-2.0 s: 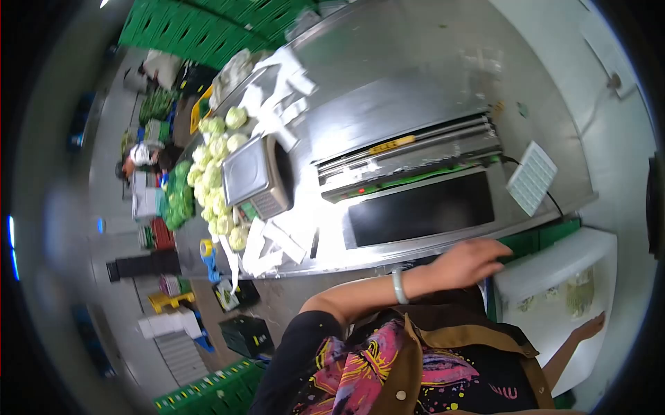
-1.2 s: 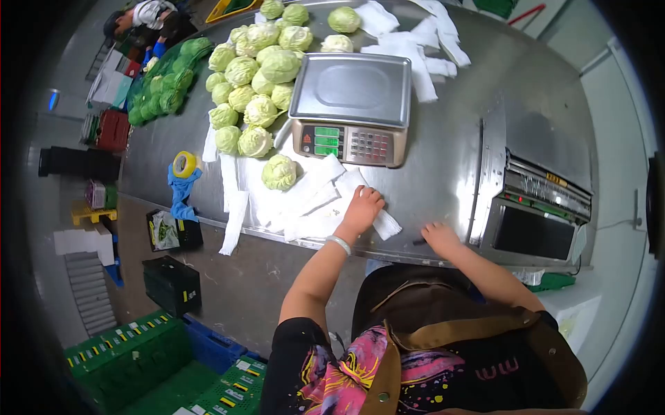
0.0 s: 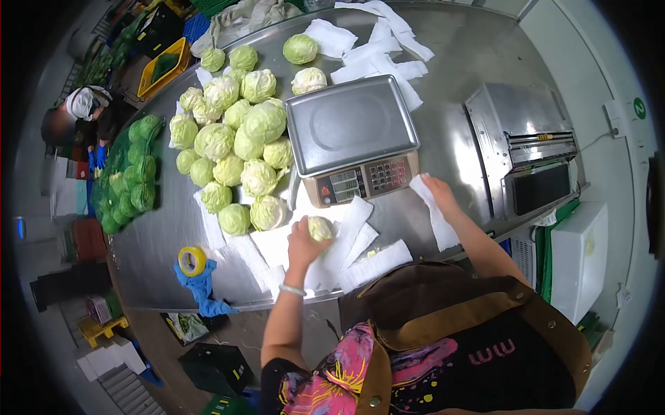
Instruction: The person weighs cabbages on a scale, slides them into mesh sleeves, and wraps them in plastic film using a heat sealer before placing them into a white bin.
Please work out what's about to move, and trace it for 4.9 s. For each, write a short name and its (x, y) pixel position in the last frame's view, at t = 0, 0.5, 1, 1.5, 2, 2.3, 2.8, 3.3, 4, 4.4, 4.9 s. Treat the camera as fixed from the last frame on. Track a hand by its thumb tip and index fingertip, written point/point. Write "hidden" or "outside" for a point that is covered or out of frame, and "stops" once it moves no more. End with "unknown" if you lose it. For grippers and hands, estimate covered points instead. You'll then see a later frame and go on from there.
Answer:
small green cabbage: (317, 230) (343, 135) (342, 134) (333, 136) (337, 164) (318, 229) (314, 240) stops
large green cabbage: (265, 122) (265, 122) (262, 120) (218, 204) (282, 122) (339, 119) (343, 136) (343, 136) (343, 136) (344, 161) (412, 204)
white foam mesh sleeve: (434, 211) (421, 171) (412, 169) (369, 144) (380, 166) (351, 222) (339, 199) (315, 284) (346, 148) (336, 174) (407, 203)
left hand: (331, 243)/(305, 218) (360, 148)/(331, 118) (271, 130)/(251, 102) (212, 214)/(210, 202) (287, 128)/(261, 112) (347, 137)/(335, 99) (354, 209)/(335, 173) (288, 233)/(286, 222) (311, 154)/(307, 147) (315, 148)/(337, 134) (383, 183)/(407, 184)
right hand: (421, 182)/(421, 182) (410, 156)/(409, 154) (401, 166)/(399, 154) (343, 156)/(335, 114) (349, 163)/(338, 141) (325, 231)/(322, 210) (346, 200)/(341, 193) (318, 257)/(312, 235) (375, 123)/(379, 118) (369, 158)/(371, 149) (442, 186)/(413, 192)

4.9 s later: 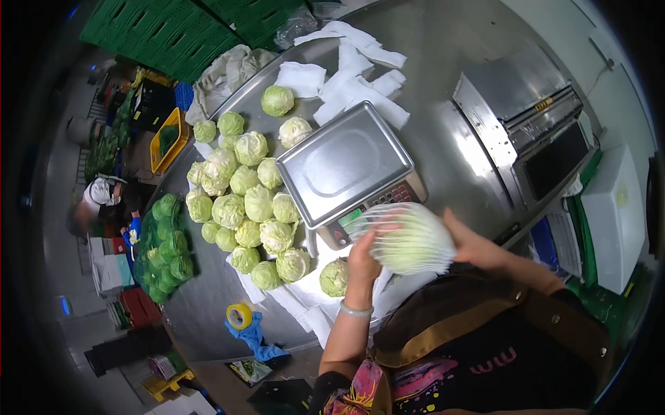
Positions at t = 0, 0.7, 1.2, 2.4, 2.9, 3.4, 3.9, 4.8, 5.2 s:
large green cabbage: (409, 239) (475, 173) hidden (476, 164) stops
round green cabbage: (276, 101) (277, 102) (332, 149) (332, 154) (332, 154) (354, 213) (439, 258) (492, 205) (492, 205)
white foam mesh sleeve: (405, 239) (473, 168) hidden (473, 162) stops
white foam mesh sleeve: (383, 107) (383, 107) (382, 104) (375, 278) (339, 169) (351, 231) (432, 251) (491, 204) (491, 204)
left hand: (371, 231)/(396, 224) (280, 89)/(263, 96) (338, 161)/(317, 124) (361, 284)/(368, 272) (316, 188)/(318, 181) (315, 206)/(342, 188) (410, 238)/(409, 223) (233, 208)/(207, 218) (232, 207)/(208, 213)
right hand: (440, 208)/(413, 221) (486, 169)/(489, 148) (384, 102)/(387, 90) (370, 240)/(355, 239) (338, 134)/(343, 123) (372, 198)/(376, 183) (448, 242)/(435, 237) (433, 215)/(424, 200) (401, 246)/(395, 238)

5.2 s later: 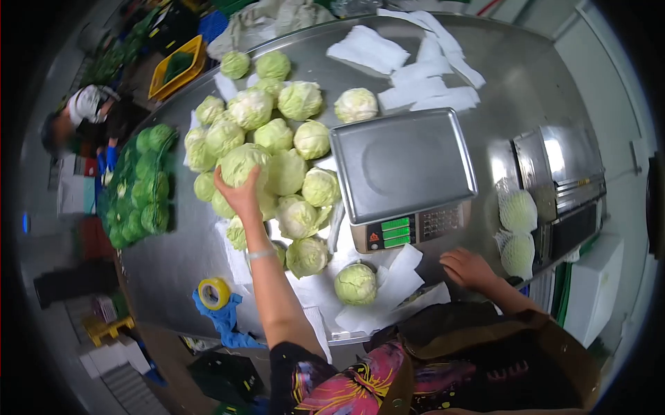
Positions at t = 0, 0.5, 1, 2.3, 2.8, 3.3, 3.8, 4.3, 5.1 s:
pale green cabbage: (244, 167) (414, 163) (423, 164) (423, 164) (414, 234) (467, 243) (502, 160) stops
whitish cabbage: (356, 106) (356, 106) (356, 106) (356, 106) (356, 106) (356, 106) (358, 105) (392, 102) (413, 168)
white foam mesh sleeve: (447, 101) (448, 100) (480, 114) (410, 196) (391, 232) (454, 240) (501, 160) stops
white foam mesh sleeve: (412, 93) (412, 93) (412, 93) (412, 93) (412, 93) (412, 93) (412, 93) (417, 97) (464, 90)
left hand: (260, 168)/(221, 166) (426, 186)/(412, 152) (422, 190)/(392, 162) (390, 199)/(384, 190) (378, 210)/(403, 199) (447, 245)/(460, 222) (362, 109)/(342, 84) (406, 108)/(392, 77) (353, 199)/(328, 178)
right hand: (448, 271)/(444, 262) (462, 108)/(454, 101) (499, 111)/(497, 103) (453, 184)/(459, 170) (450, 214)/(448, 207) (495, 257)/(482, 234) (510, 149)/(507, 148) (436, 104)/(429, 92) (468, 96)/(467, 68)

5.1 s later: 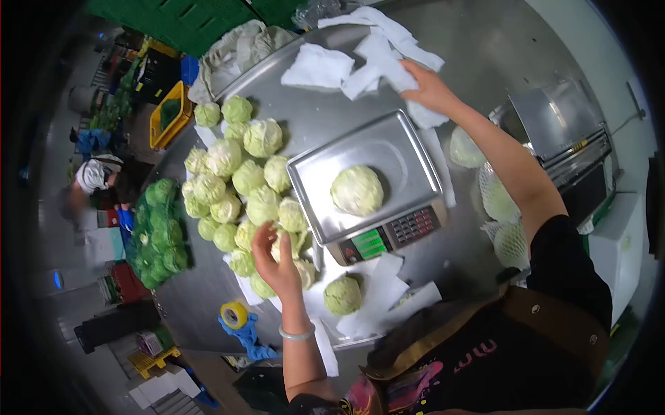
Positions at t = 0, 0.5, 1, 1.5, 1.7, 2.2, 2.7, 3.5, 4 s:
whitish cabbage: (356, 191) (356, 191) (356, 191) (356, 191) (351, 233) (443, 286) (475, 257) (465, 270) (465, 270)
pale leafy cabbage: (209, 188) (209, 188) (209, 188) (209, 188) (209, 188) (209, 188) (209, 188) (314, 174) (351, 178)
white foam mesh sleeve: (405, 85) (347, 355) (381, 294) (354, 186) (343, 232) (436, 282) (467, 252) (465, 270) (465, 270)
white foam mesh sleeve: (364, 78) (364, 78) (364, 78) (364, 78) (364, 78) (364, 78) (364, 78) (363, 80) (405, 220)
left hand: (290, 236)/(266, 223) (332, 293)/(332, 281) (360, 295)/(374, 285) (320, 201)/(330, 198) (329, 215)/(348, 202) (419, 293)/(435, 279) (242, 211)/(209, 210) (327, 195)/(309, 157) (367, 218)/(325, 183)
right hand: (402, 94)/(396, 63) (363, 325)/(350, 286) (401, 257)/(383, 258) (369, 163)/(378, 158) (369, 216)/(374, 200) (457, 270)/(442, 265) (469, 272)/(468, 236) (364, 77)/(356, 68) (391, 220)/(392, 205)

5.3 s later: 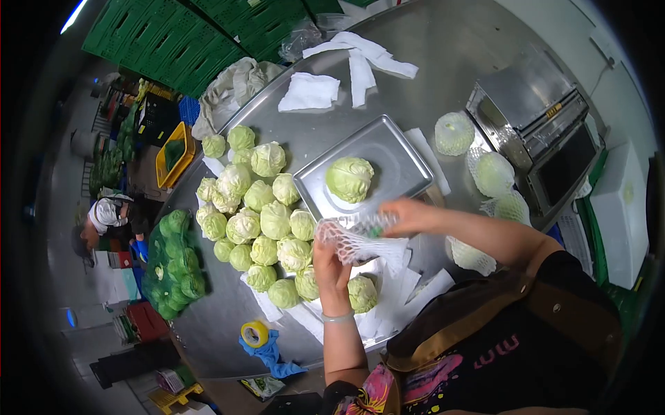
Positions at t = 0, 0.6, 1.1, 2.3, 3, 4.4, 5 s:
pale leafy cabbage: (349, 178) (361, 242) (453, 228) (465, 199) stops
light green cabbage: (259, 196) (259, 196) (259, 196) (254, 183) (343, 163) (355, 172) (285, 294)
white foam mesh sleeve: (359, 239) (353, 240) (447, 229) (465, 198) stops
white foam mesh sleeve: (361, 77) (361, 77) (361, 77) (361, 77) (357, 125) (335, 344) (334, 329)
left hand: (336, 235)/(334, 225) (332, 231)/(354, 217) (411, 231)/(421, 216) (263, 184)/(238, 182) (362, 186)/(315, 144) (318, 295)/(312, 289) (293, 294)/(304, 282)
right hand: (385, 237)/(376, 220) (373, 217)/(373, 201) (478, 230)/(458, 210) (377, 99)/(370, 94) (368, 131)/(356, 112) (355, 195)/(349, 155) (300, 312)/(267, 289)

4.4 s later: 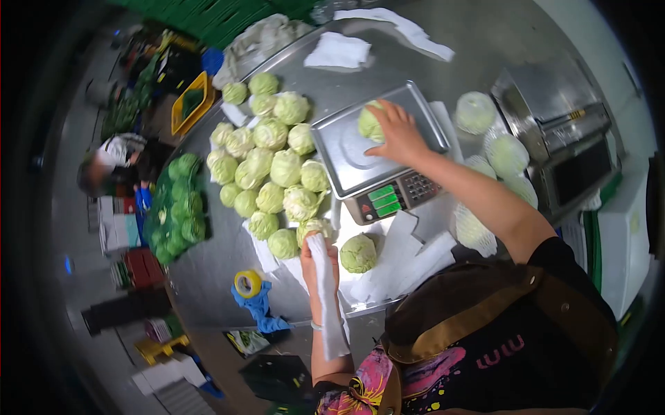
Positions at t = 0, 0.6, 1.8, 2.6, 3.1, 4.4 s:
light green cabbage: (375, 122) (288, 239) (277, 269) (281, 281) stops
pale green cabbage: (223, 169) (223, 169) (215, 173) (386, 137) stops
white foam mesh sleeve: (327, 296) (326, 285) (275, 301) (284, 216) (273, 266) (381, 144)
left hand: (319, 242)/(314, 234) (293, 242)/(305, 233) (270, 275)/(267, 270) (237, 192)/(256, 196) (256, 211)/(268, 200) (351, 144)/(360, 146)
right hand: (371, 148)/(371, 107) (297, 258)/(268, 230) (222, 183)/(206, 165) (311, 209)/(299, 172) (358, 168)/(347, 148) (398, 128)/(405, 129)

